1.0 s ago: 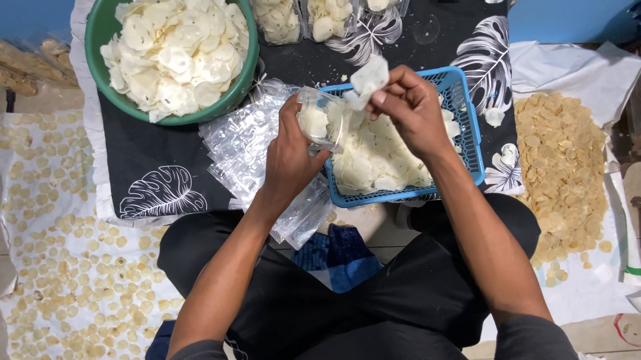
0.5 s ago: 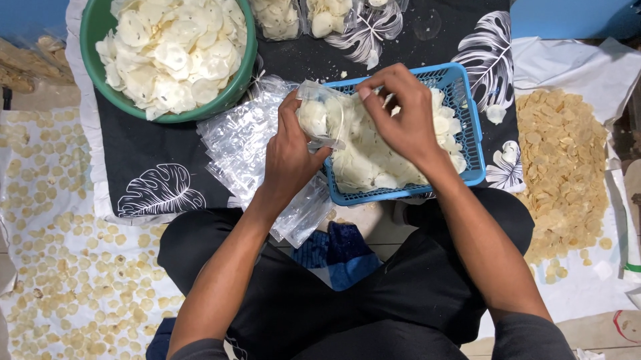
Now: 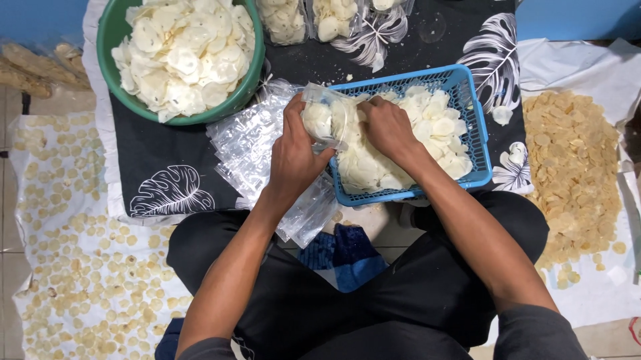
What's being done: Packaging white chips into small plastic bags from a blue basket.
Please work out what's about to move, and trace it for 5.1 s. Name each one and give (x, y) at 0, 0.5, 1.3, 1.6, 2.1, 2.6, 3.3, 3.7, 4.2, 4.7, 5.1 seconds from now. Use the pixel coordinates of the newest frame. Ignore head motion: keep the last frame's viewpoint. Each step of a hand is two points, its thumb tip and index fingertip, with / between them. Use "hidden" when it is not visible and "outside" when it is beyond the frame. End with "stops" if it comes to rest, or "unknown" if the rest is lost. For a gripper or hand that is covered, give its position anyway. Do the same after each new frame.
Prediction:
white chip: hidden hidden hidden (374, 104) (375, 81) hidden hidden hidden hidden hidden hidden
right hand: (365, 123)/(358, 109) (370, 118)/(366, 104) (382, 122)/(385, 113) (377, 117)/(380, 112) (389, 82)/(405, 73) (387, 87)/(388, 72) (377, 107)/(375, 105) (386, 103)/(384, 81) (369, 107)/(378, 86) (392, 85)/(388, 73) (372, 116)/(374, 113)

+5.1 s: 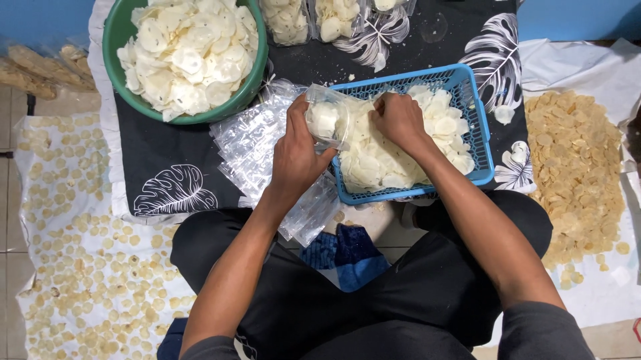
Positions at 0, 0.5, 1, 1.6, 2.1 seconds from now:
white chip: hidden (385, 113) (393, 106) (390, 63) hidden
right hand: (374, 116)/(376, 112) (397, 113)/(396, 106) (402, 105)/(403, 104) (403, 65)/(406, 57) (375, 87)/(368, 77)

